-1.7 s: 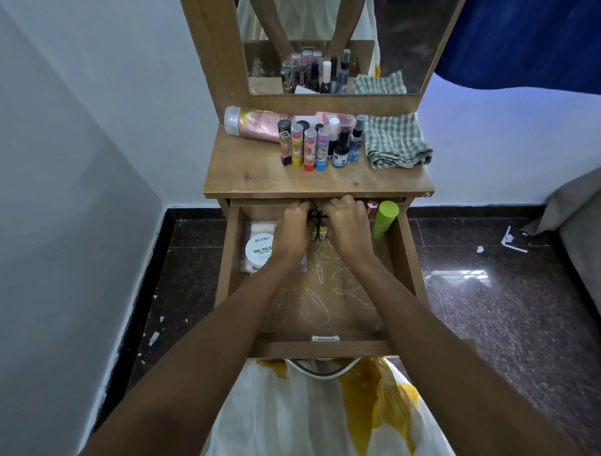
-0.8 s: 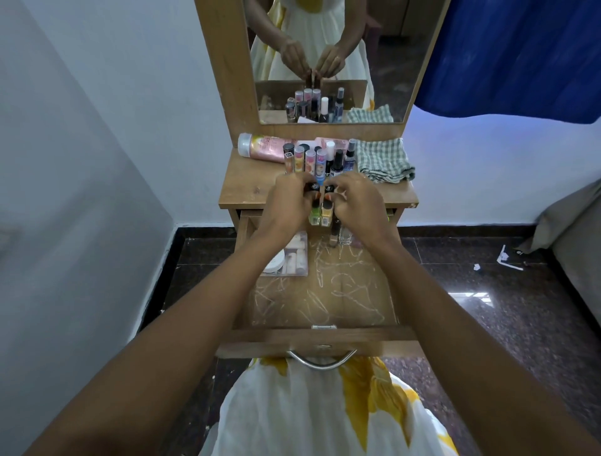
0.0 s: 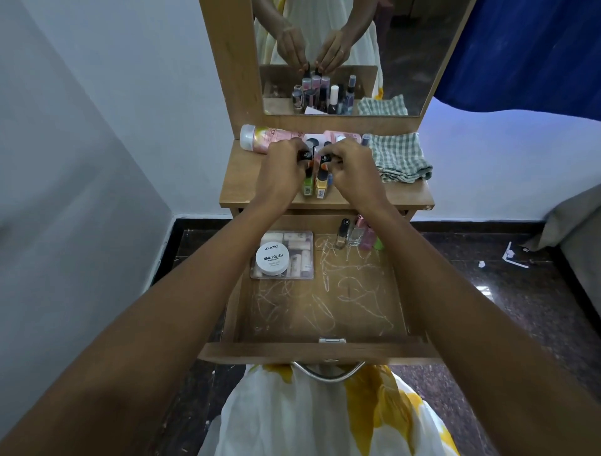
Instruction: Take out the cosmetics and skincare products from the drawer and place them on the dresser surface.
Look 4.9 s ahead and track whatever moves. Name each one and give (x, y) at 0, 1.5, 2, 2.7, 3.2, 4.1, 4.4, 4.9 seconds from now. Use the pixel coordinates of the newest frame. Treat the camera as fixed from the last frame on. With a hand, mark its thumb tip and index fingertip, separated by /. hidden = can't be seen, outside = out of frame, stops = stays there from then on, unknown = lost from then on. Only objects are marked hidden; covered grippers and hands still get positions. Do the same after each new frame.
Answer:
beige nail polish bottle with black cap: (343, 233) (343, 233) (343, 233) (343, 233) (342, 235) (338, 233) (338, 227) (345, 200)
clear perfume bottle with rose cap: (357, 232) (357, 232) (357, 232) (355, 233) (355, 236) (352, 240) (357, 241) (370, 201)
left hand: (300, 160)/(309, 151) (324, 186)/(329, 179) (327, 237)/(335, 237) (344, 228)/(344, 219) (340, 232)/(345, 224) (338, 228)/(341, 220) (338, 225)/(340, 219) (352, 183)/(347, 174)
right hand: (334, 162)/(318, 156) (349, 185)/(341, 181) (371, 225)/(362, 225) (356, 228)/(360, 219) (357, 229)/(357, 215) (358, 235)/(356, 229) (359, 240)/(361, 233) (367, 205)/(372, 187)

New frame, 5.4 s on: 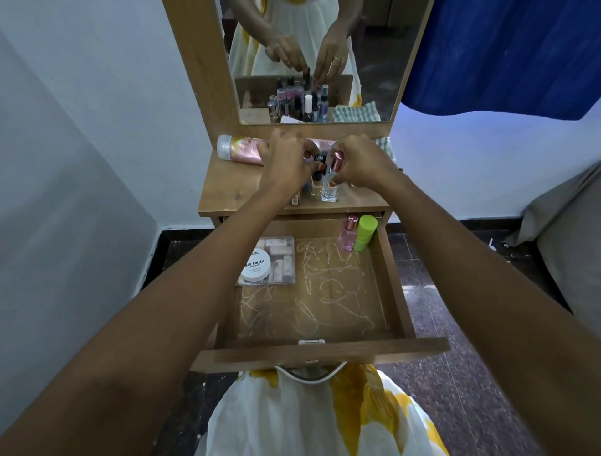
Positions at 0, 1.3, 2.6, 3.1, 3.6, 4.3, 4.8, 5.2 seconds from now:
clear perfume bottle with rose cap: (332, 180) (324, 180) (326, 165) stops
pink perfume bottle: (348, 234) (348, 234) (349, 232) (349, 234) (348, 248) (354, 176) stops
lime green bottle: (364, 232) (364, 232) (366, 229) (366, 231) (366, 244) (379, 180) (373, 177) (374, 178)
left hand: (313, 156)/(316, 147) (306, 166)/(305, 146) (344, 243)/(344, 224) (350, 242)/(347, 223) (353, 253)/(347, 236) (363, 175)/(357, 161) (361, 178)/(357, 168) (360, 176)/(356, 170)
right hand: (328, 186)/(332, 168) (323, 186)/(324, 151) (359, 235)/(371, 217) (359, 237)/(365, 220) (361, 247)/(367, 226) (372, 178)/(382, 154) (368, 172)/(378, 150) (369, 172)/(378, 149)

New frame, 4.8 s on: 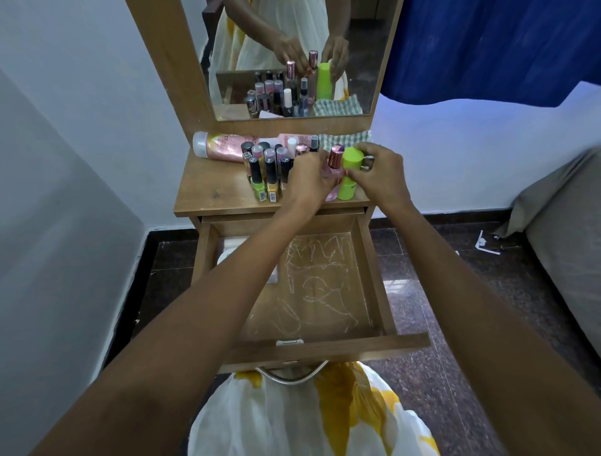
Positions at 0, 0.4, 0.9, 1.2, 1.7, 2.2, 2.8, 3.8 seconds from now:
clear plastic box: (237, 250) (237, 250) (237, 250) (237, 250) (237, 250) (237, 250) (237, 250) (227, 262)
left hand: (339, 173)/(334, 163) (337, 171)/(333, 165) (325, 171)/(328, 175) (326, 169)/(325, 176) (315, 170)/(318, 173) (309, 175)/(313, 178) (244, 254)/(249, 250) (248, 270)/(230, 250)
right hand: (346, 167)/(355, 144) (347, 167)/(356, 143) (346, 185)/(354, 148) (341, 184)/(353, 152) (336, 184)/(347, 156) (337, 190)/(353, 159) (292, 257)/(290, 255) (267, 266)/(277, 267)

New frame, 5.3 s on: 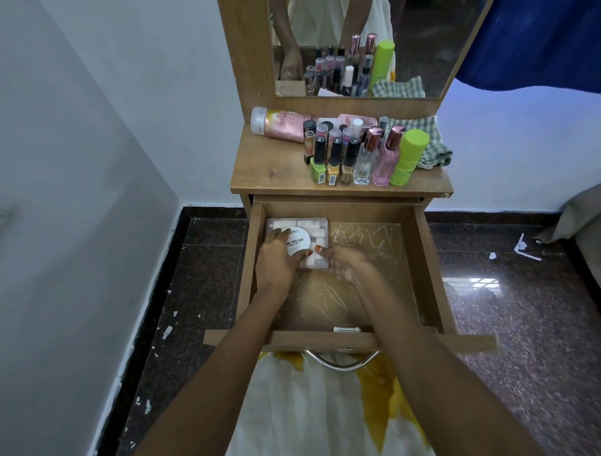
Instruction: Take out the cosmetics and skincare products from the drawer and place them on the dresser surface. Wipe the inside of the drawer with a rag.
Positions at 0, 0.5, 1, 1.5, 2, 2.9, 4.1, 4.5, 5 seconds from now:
clear plastic box: (298, 244) (320, 253) (304, 247) (269, 205) (262, 188) (262, 168) stops
round white nail polish wipes jar: (296, 242) (315, 252) (300, 244) (264, 203) (257, 185) (258, 164) stops
left hand: (308, 247)/(287, 227) (324, 251)/(292, 236) (296, 244)/(281, 230) (261, 200)/(248, 211) (255, 186)/(241, 193) (251, 184)/(226, 165) (258, 207)/(258, 194) (354, 209)/(353, 188) (459, 183)/(458, 161)
right hand: (313, 251)/(318, 250) (340, 262)/(344, 258) (333, 255)/(338, 255) (293, 214)/(302, 214) (281, 202)/(292, 195) (287, 189)/(300, 168) (328, 210)/(320, 209) (396, 204)/(391, 200) (475, 177)/(469, 176)

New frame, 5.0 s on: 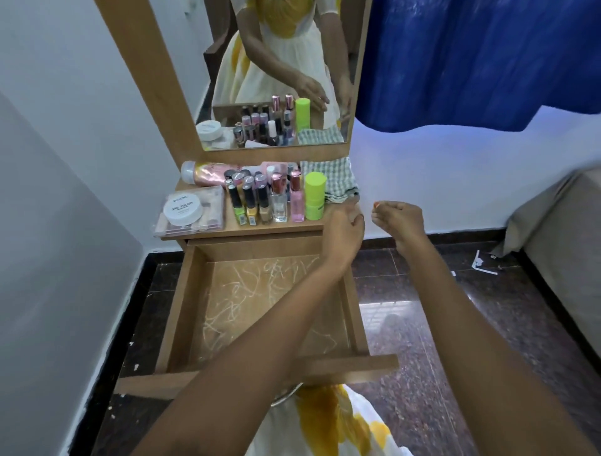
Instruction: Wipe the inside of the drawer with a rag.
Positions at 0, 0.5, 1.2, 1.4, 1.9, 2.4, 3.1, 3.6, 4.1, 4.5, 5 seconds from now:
green and white checkered rag: (333, 179) (332, 171) (344, 179) (353, 191) (349, 239) (293, 286) (266, 275) (253, 301) (249, 283) (229, 275) (256, 273)
left hand: (355, 215)/(355, 195) (347, 199)/(344, 174) (360, 201)/(360, 183) (371, 211)/(373, 194) (390, 258)/(385, 245) (273, 277)/(251, 254) (222, 280)/(227, 271) (200, 286)/(188, 250) (204, 276)/(187, 253) (199, 276)/(190, 253) (198, 278)/(188, 255)
right hand: (376, 207)/(374, 207) (354, 173)/(358, 185) (363, 188)/(364, 189) (370, 203)/(365, 201) (371, 249)/(365, 236) (316, 284)/(309, 273) (271, 281)/(275, 275) (241, 333)/(243, 290) (225, 306)/(238, 271) (203, 302)/(208, 265) (242, 295)/(245, 263)

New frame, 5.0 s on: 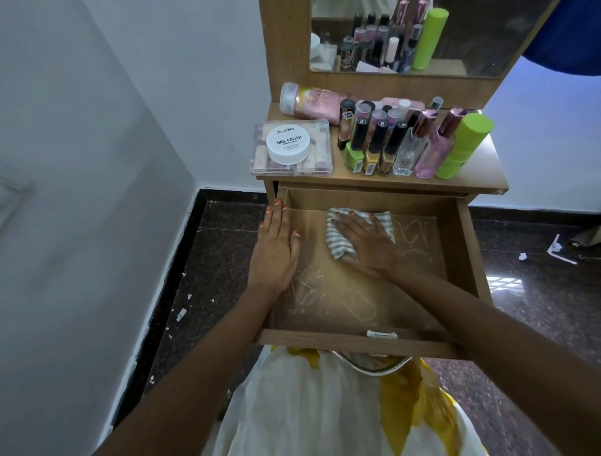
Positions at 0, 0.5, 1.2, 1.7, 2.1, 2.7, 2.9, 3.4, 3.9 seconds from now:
green and white checkered rag: (357, 232) (333, 231) (325, 248) (324, 228) (395, 235) (377, 240) (386, 240) (417, 249) (420, 272)
right hand: (340, 254)/(334, 218) (313, 250)/(307, 214) (302, 272)/(293, 233) (308, 248)/(299, 214) (377, 251)/(369, 217) (345, 252)/(348, 223) (356, 247)/(363, 220) (401, 233)/(415, 220) (406, 255)/(419, 235)

